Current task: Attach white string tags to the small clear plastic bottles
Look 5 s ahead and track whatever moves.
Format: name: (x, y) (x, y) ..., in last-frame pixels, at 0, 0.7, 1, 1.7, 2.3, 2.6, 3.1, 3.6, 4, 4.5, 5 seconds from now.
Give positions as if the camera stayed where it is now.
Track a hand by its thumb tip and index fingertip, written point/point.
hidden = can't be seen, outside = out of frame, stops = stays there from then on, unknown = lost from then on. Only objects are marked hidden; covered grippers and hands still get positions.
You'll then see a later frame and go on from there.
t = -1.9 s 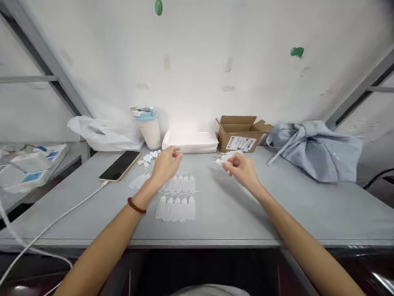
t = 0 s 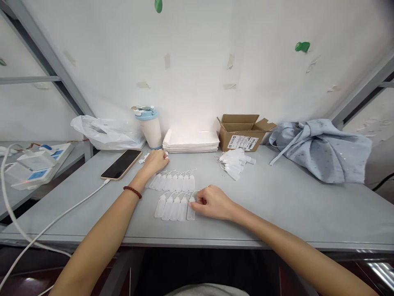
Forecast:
small clear plastic bottle: (191, 209) (204, 211) (205, 186) (206, 181) (208, 176) (207, 173) stops
small white cap: hidden (177, 156) (191, 167) (203, 172) (201, 170) (200, 169) (201, 170) stops
left hand: (167, 160)/(167, 161) (179, 157)/(176, 157) (195, 170)/(192, 169) (206, 174)/(208, 173) (204, 174)/(204, 171) (202, 169)/(202, 172) (204, 173)/(206, 171) (203, 176)/(202, 172) (204, 171)/(204, 176) (206, 175)/(200, 182) (208, 175)/(203, 177)
right hand: (193, 204)/(206, 208) (199, 211)/(214, 211) (204, 186)/(209, 193) (206, 186)/(210, 188) (206, 181)/(203, 181) (207, 175)/(205, 180) (210, 169)/(206, 180) (210, 169)/(206, 183) (210, 167)/(204, 179) (208, 170)/(209, 183) (211, 172)/(210, 178)

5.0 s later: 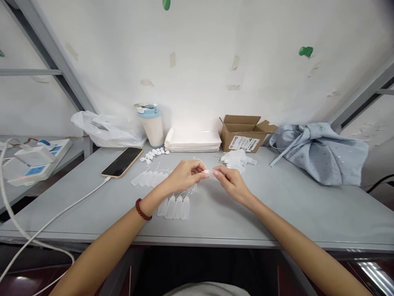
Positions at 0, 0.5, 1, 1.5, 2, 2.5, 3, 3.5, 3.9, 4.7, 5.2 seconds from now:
small clear plastic bottle: (212, 173) (211, 171) (213, 174) (213, 172) (213, 172) (213, 174) (243, 150) (241, 151) (237, 153) hidden hidden
small clear plastic bottle: (185, 208) (185, 208) (185, 208) (185, 208) (185, 208) (185, 208) (185, 208) (185, 208) (185, 208) (185, 208) (193, 216)
small white cap: (206, 172) (205, 170) (208, 173) (206, 170) (208, 171) (207, 173) (237, 147) hidden hidden hidden hidden
left hand: (211, 174)/(206, 177) (211, 169)/(204, 179) (213, 175)/(203, 186) (213, 173)/(206, 182) (212, 169)/(204, 184) (211, 172)/(202, 184) (172, 147)/(172, 144) (158, 147)/(157, 145) (152, 149)/(153, 147) (149, 162)/(147, 161) (150, 163)/(149, 161)
right hand: (214, 172)/(212, 178) (212, 172)/(208, 173) (214, 169)/(217, 180) (215, 167)/(215, 176) (215, 170)/(209, 174) (213, 167)/(222, 179) (241, 151)/(239, 145) (238, 152)/(240, 146) (239, 152)/(240, 150) (194, 203)/(187, 198) (192, 214)/(189, 215)

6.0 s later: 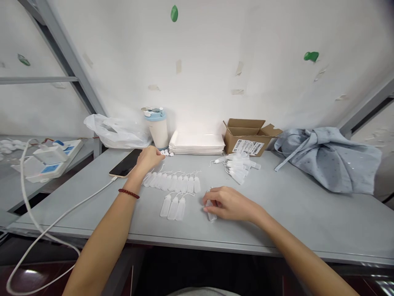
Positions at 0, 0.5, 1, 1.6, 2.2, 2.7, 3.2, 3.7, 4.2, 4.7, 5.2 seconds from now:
small clear plastic bottle: (210, 212) (218, 192) (216, 182) (213, 184) (212, 183) (213, 178) (215, 176) (216, 177) (217, 177) (218, 176) (220, 179)
small white cap: hidden (194, 168) (202, 173) (205, 176) (207, 176) (207, 173) (209, 174) (212, 176) (212, 177) (213, 176) (215, 180)
left hand: (164, 157)/(161, 159) (197, 170)/(194, 171) (204, 173)/(201, 175) (208, 178)/(205, 177) (210, 178)/(208, 177) (209, 175)/(208, 176) (211, 175)/(209, 179) (214, 178)/(215, 177) (215, 177)/(211, 180) (215, 176)/(213, 181) (218, 182)/(209, 190)
right hand: (207, 210)/(205, 208) (218, 191)/(214, 191) (217, 182)/(221, 178) (214, 185)/(214, 182) (212, 185)/(210, 181) (214, 183)/(206, 175) (215, 179)/(209, 175) (216, 174)/(215, 180) (215, 175)/(215, 180) (216, 173)/(218, 176) (218, 173)/(220, 177)

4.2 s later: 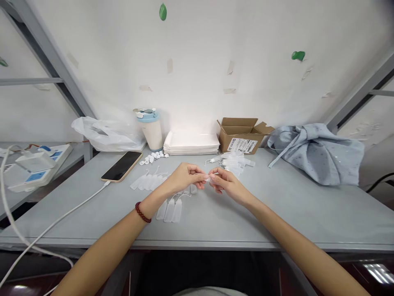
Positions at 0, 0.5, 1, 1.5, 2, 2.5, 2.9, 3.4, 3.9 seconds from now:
small clear plastic bottle: (212, 177) (214, 176) (215, 178) (215, 174) (214, 176) (216, 175) (214, 175) (214, 176) (226, 161)
small white cap: (207, 177) (208, 176) (210, 180) (208, 174) (209, 177) (209, 175) (211, 176) (209, 179) (217, 159)
left hand: (210, 177)/(207, 180) (210, 176)/(209, 180) (213, 181)/(205, 190) (210, 172)/(205, 185) (212, 179)/(204, 190) (212, 175)/(211, 182) (213, 177)/(206, 190) (211, 182)/(205, 188) (171, 157)/(173, 159)
right hand: (210, 174)/(211, 179) (211, 173)/(214, 176) (213, 173)/(216, 177) (212, 174)/(209, 172) (214, 172)/(214, 182) (214, 173)/(215, 176) (215, 169)/(217, 176) (214, 169)/(218, 178) (225, 160)/(221, 158)

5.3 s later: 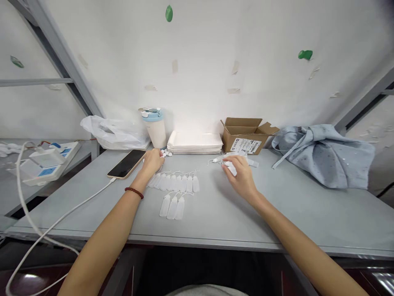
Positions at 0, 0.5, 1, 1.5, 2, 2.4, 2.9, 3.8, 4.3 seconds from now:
small clear plastic bottle: (180, 208) (179, 209) (196, 216) (198, 220) (204, 186) (209, 170) (211, 172) stops
small white cap: hidden (177, 156) (181, 158) (183, 159) (189, 158) (200, 165) (204, 171) (209, 171) (208, 171)
left hand: (161, 158)/(163, 157) (181, 158)/(177, 157) (183, 160)/(180, 158) (185, 161)/(182, 158) (193, 160)/(190, 157) (202, 168)/(203, 164) (207, 171)/(205, 172) (212, 174)/(211, 173) (215, 171)/(209, 178)
right hand: (224, 165)/(221, 162) (182, 216)/(176, 211) (187, 216)/(194, 222) (195, 218)/(211, 219) (203, 192)/(208, 193) (213, 169)/(212, 179) (212, 169)/(215, 181) (215, 164)/(223, 178) (215, 165)/(220, 177)

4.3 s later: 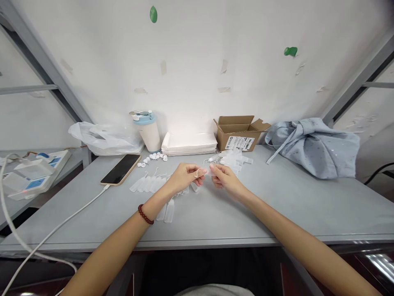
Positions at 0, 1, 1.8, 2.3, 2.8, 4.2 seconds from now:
small clear plastic bottle: (209, 171) (209, 172) (210, 173) (210, 174) (210, 175) (220, 171)
left hand: (210, 171)/(205, 178) (208, 168)/(201, 182) (209, 172)/(206, 180) (209, 175)/(201, 186) (207, 175)/(204, 181) (165, 162)/(169, 161)
right hand: (210, 165)/(216, 177) (206, 169)/(210, 176) (208, 166)/(217, 178) (208, 167)/(217, 179) (207, 167)/(214, 181) (197, 187)/(193, 187)

